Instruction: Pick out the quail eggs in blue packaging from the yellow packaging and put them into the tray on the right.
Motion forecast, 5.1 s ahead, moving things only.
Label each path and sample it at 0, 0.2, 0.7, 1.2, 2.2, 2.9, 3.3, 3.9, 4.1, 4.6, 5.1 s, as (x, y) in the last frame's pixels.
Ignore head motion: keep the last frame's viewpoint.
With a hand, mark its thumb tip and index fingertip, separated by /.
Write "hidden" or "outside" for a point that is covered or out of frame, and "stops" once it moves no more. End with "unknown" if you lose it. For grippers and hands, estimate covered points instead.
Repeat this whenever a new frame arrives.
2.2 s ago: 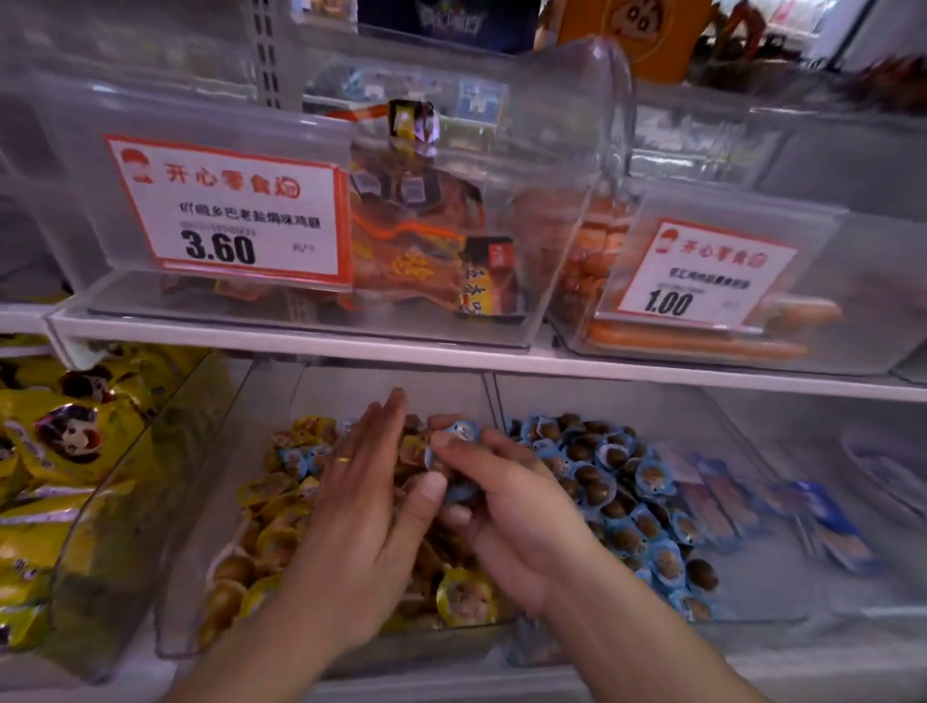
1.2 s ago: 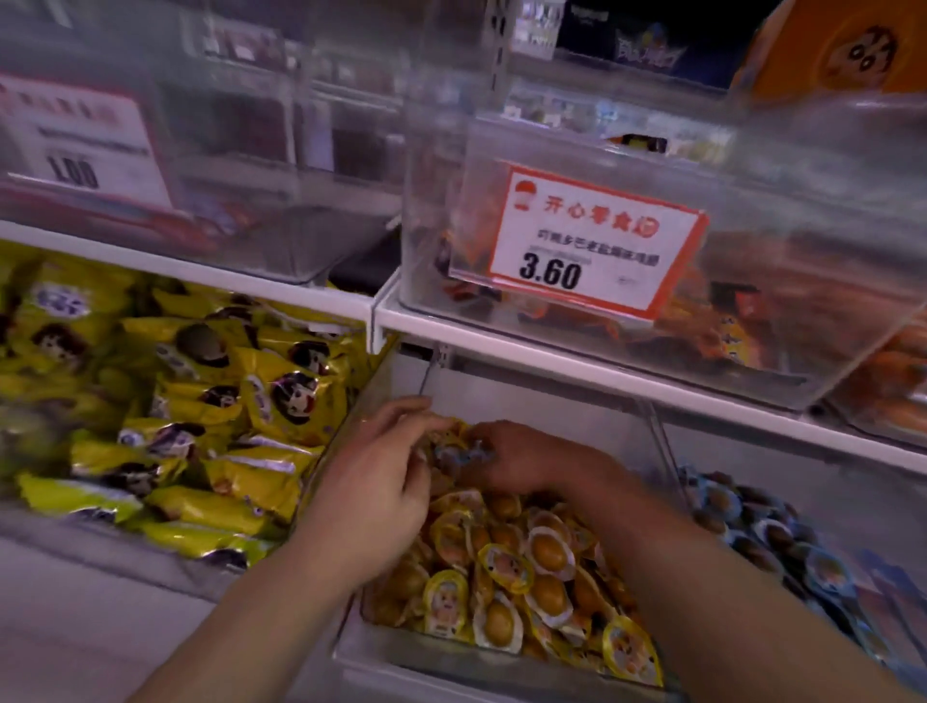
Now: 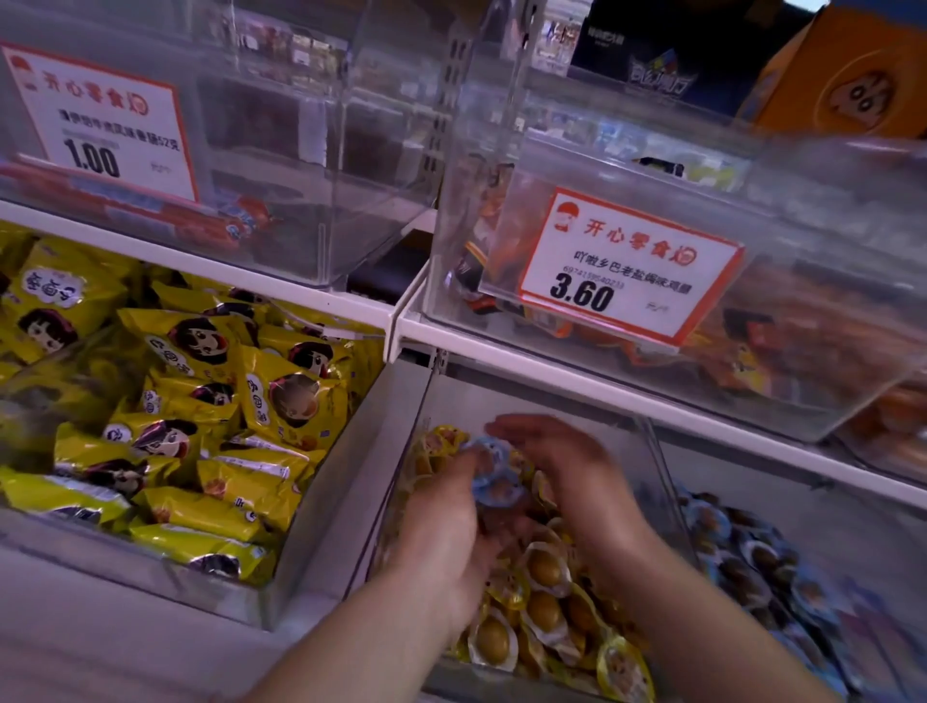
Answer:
handful of blue-wrapped quail eggs: (495, 474) (475, 484) (465, 497) (482, 502) (527, 484) (825, 535) hidden hidden hidden hidden hidden
blue-wrapped quail egg: hidden hidden hidden (557, 509) (539, 585) (539, 585) (538, 574) (500, 512) (474, 458) (477, 447) (482, 445)
blue-wrapped quail egg: hidden hidden hidden hidden hidden hidden hidden hidden hidden (517, 461) (531, 449)
left hand: (491, 444)/(517, 455) (477, 463)/(494, 468) (471, 475)/(488, 477) (479, 460)/(495, 466) (502, 484)/(509, 446) (586, 464)/(598, 427) (592, 616)/(567, 561) (512, 517)/(506, 503) (487, 453)/(489, 450) (469, 434)/(492, 427) (473, 433)/(498, 426)
right hand: (518, 442)/(492, 431) (499, 435)/(484, 422) (482, 487)/(478, 475) (522, 471)/(518, 450) (578, 501)/(560, 482) (723, 508)/(705, 483) (801, 513)/(783, 512) (558, 472)/(535, 461) (494, 491)/(496, 488) (528, 478)/(514, 475) (526, 462)/(520, 452)

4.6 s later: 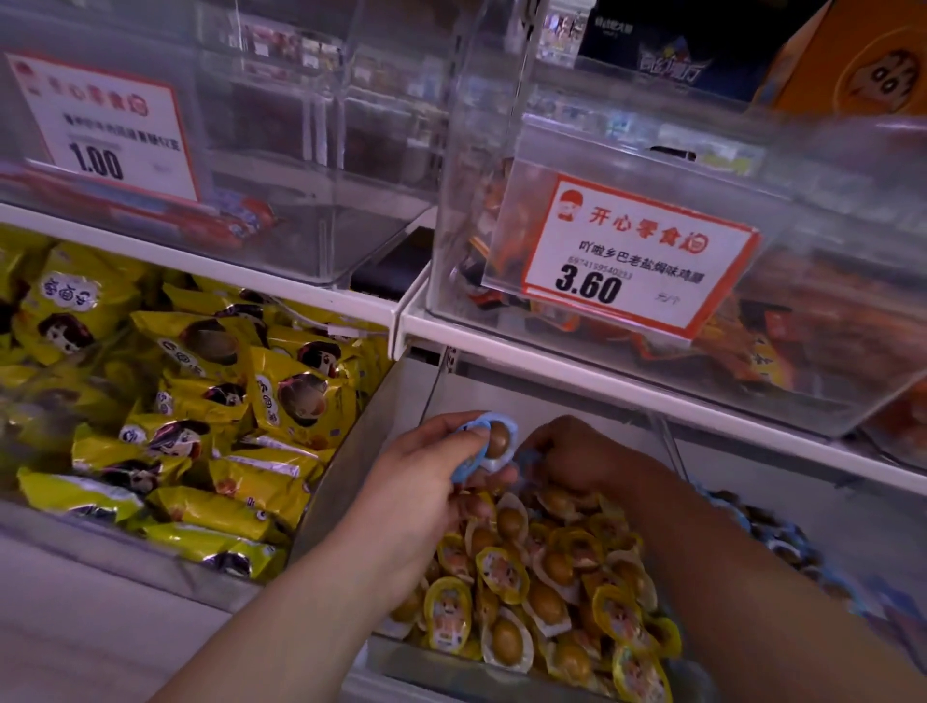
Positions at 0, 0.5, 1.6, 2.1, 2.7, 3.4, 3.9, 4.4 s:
blue-wrapped quail egg: (485, 444) (491, 442) (651, 526) hidden hidden hidden hidden hidden
blue-wrapped quail egg: (527, 458) (542, 446) (668, 494) hidden hidden hidden hidden hidden
blue-wrapped quail egg: hidden hidden hidden hidden (632, 478) (632, 478) (632, 478) (601, 486)
left hand: (478, 431)/(500, 423) (482, 430)/(507, 422) (653, 534)/(653, 470) (559, 482)/(568, 477) (526, 478)/(521, 472) (570, 512)/(579, 489) (584, 451)/(564, 442) (578, 493)/(566, 477)
right hand: (539, 476)/(524, 472) (537, 459)/(531, 450) (648, 490)/(593, 477) (752, 506)/(742, 541) (672, 537)/(650, 485) (663, 532)/(656, 490) (673, 536)/(658, 488) (679, 537)/(648, 483)

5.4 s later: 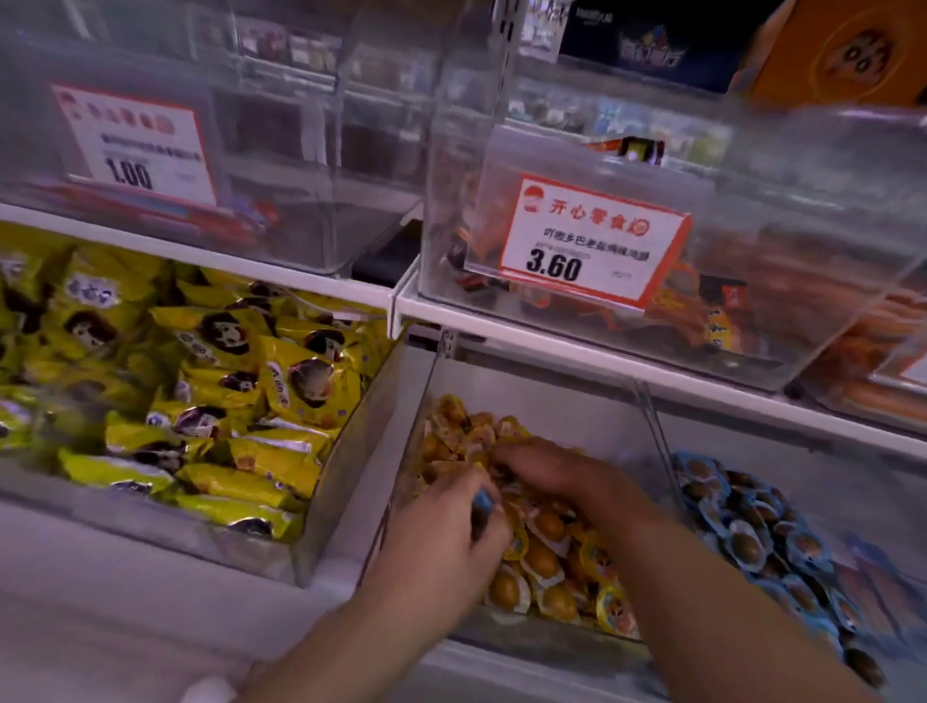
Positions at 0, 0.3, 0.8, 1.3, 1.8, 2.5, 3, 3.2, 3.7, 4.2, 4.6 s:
blue-wrapped quail egg: (482, 503) (482, 525) (460, 508) (437, 490) (438, 486) (449, 483) (448, 479) (452, 480) (576, 485) (743, 492) hidden
blue-wrapped quail egg: hidden hidden (528, 504) (528, 504) (528, 504) (528, 504) (523, 500) (529, 503) (570, 518) (686, 503) hidden
left hand: (502, 509)/(496, 506) (510, 535)/(500, 524) (535, 504)/(521, 511) (477, 480)/(487, 485) (474, 478)/(491, 475) (488, 469)/(499, 475) (482, 463)/(497, 462) (476, 480)/(496, 458) (549, 461)/(549, 403) (694, 541)/(647, 401) (589, 477)/(619, 456)
right hand: (488, 451)/(492, 481) (475, 423)/(459, 446) (513, 380)/(486, 409) (542, 466)/(541, 477) (522, 511)/(512, 478) (506, 463)/(518, 476) (521, 487)/(530, 497) (501, 506)/(519, 512) (561, 455)/(526, 455) (645, 472)/(631, 441) (759, 467)/(733, 469)

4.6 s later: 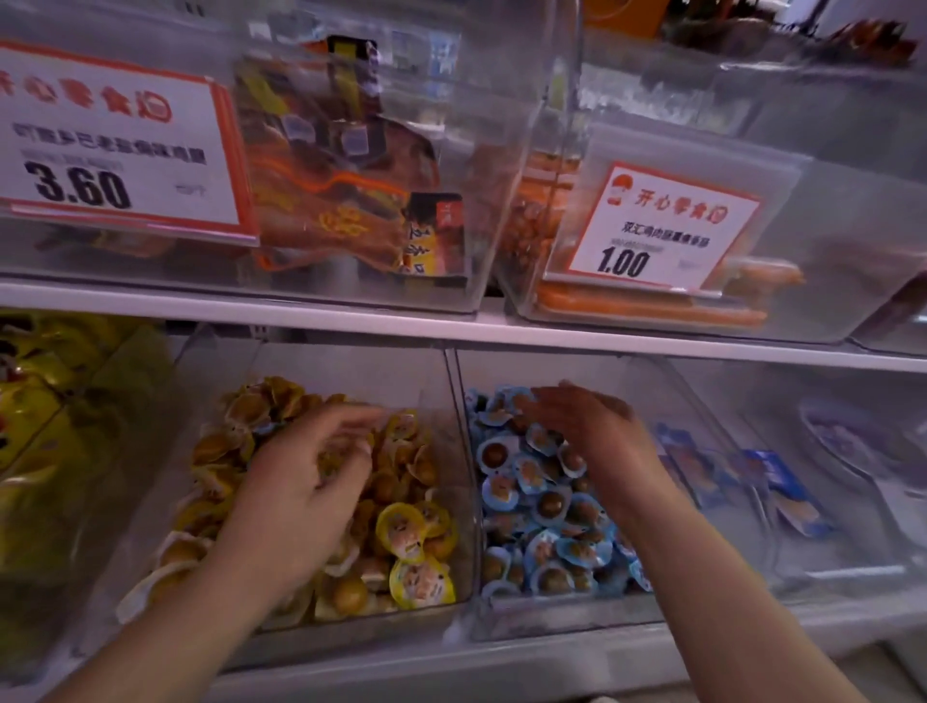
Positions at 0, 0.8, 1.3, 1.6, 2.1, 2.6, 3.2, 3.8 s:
blue-wrapped quail egg: hidden hidden (192, 470) (214, 462) (246, 451) (67, 442) (98, 444) (119, 442)
left hand: (368, 447)/(393, 416) (139, 484)/(189, 430) (144, 474)/(188, 433) (268, 443)/(294, 430) (259, 434)/(260, 404) (111, 414)/(112, 393) (138, 422)/(138, 401) (149, 425)/(160, 400)
right hand: (552, 390)/(532, 398) (251, 493)/(236, 450) (313, 410)/(306, 411) (323, 411)/(313, 401) (353, 452)/(320, 404) (339, 454)/(339, 415) (276, 482)/(281, 450) (269, 446)/(278, 439)

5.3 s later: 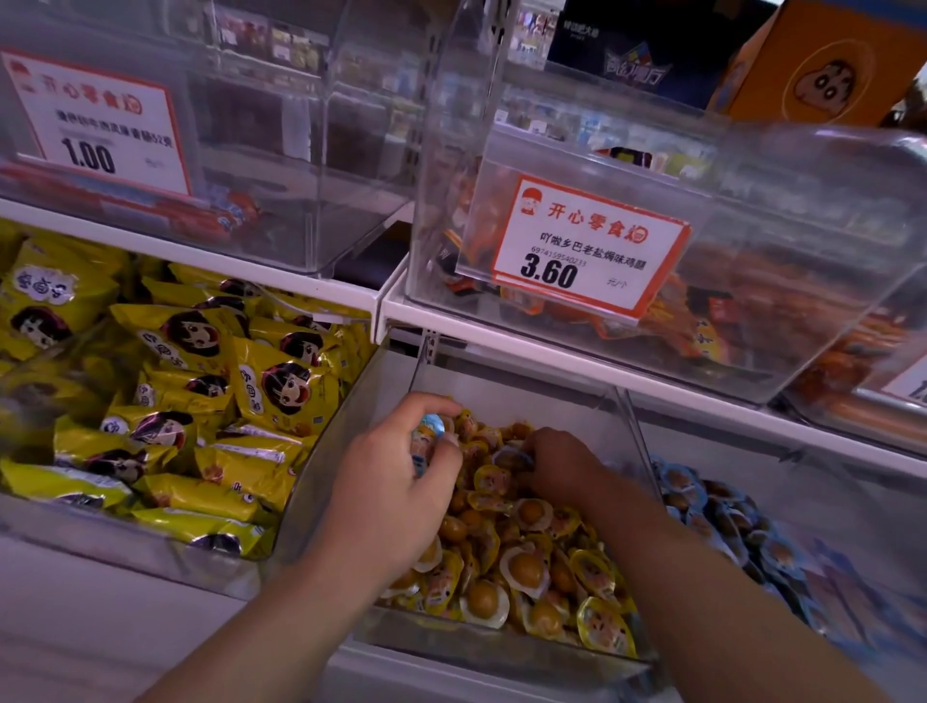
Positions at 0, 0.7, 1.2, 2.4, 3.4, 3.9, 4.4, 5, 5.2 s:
blue-wrapped quail egg: (427, 438) (447, 431) (550, 466) hidden hidden hidden hidden hidden hidden
handful of blue-wrapped quail eggs: hidden hidden hidden hidden (419, 508) (449, 507) (435, 476) hidden hidden
left hand: (452, 436)/(466, 415) (468, 432)/(481, 404) (561, 470)/(582, 430) (398, 495)/(418, 441) (395, 486)/(425, 445) (394, 490)/(423, 456) (392, 489)/(427, 456) (465, 505)/(492, 485) (459, 544)/(490, 504)
right hand: (513, 475)/(525, 461) (517, 434)/(523, 420) (578, 479)/(530, 453) (512, 543)/(491, 506) (443, 508)/(432, 479) (439, 543)/(435, 505) (414, 499)/(424, 488) (476, 507)/(473, 510) (460, 569)/(459, 538)

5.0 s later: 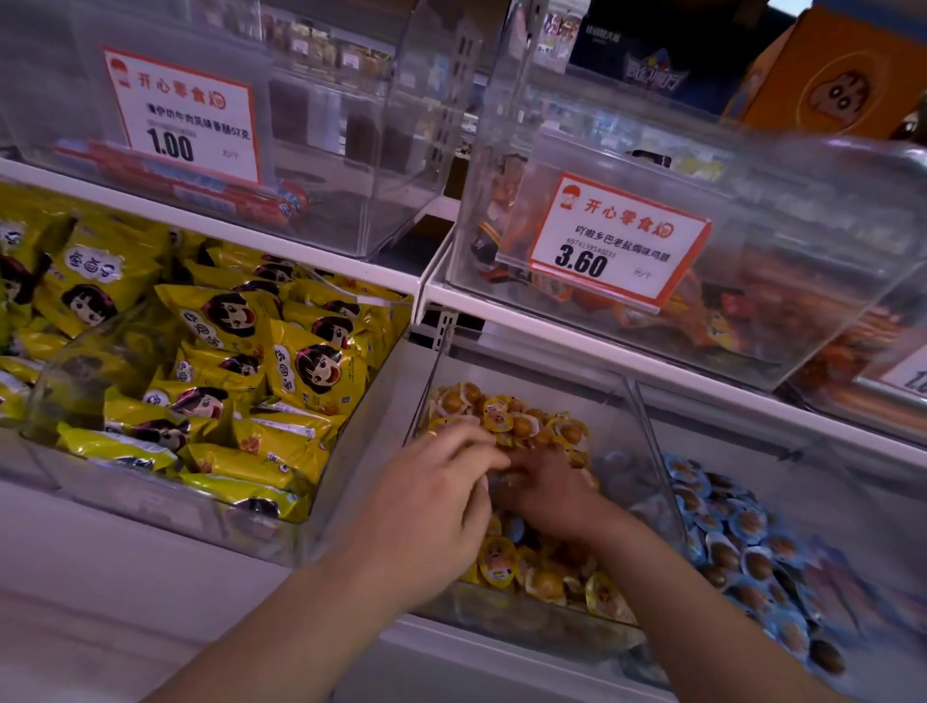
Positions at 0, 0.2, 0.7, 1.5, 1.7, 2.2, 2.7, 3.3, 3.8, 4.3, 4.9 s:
handful of blue-wrapped quail eggs: hidden hidden hidden (423, 442) (368, 439) (380, 439) (393, 445) (539, 474) (510, 441) (645, 499) hidden
left hand: (489, 479)/(513, 462) (479, 517)/(509, 482) (507, 451)/(512, 457) (437, 409)/(464, 400) (369, 396)/(401, 400) (382, 400)/(409, 409) (393, 404)/(421, 410) (529, 437)/(536, 459) (496, 421)/(509, 429) (666, 512)/(646, 426) (516, 518)/(527, 490)
right hand: (492, 487)/(490, 490) (476, 543)/(476, 515) (506, 497)/(503, 453) (561, 466)/(531, 440) (481, 483)/(446, 466) (393, 529)/(417, 501) (409, 497)/(417, 485) (542, 462)/(530, 459) (588, 449)/(566, 446) (630, 444)/(599, 431) (775, 465)/(754, 463)

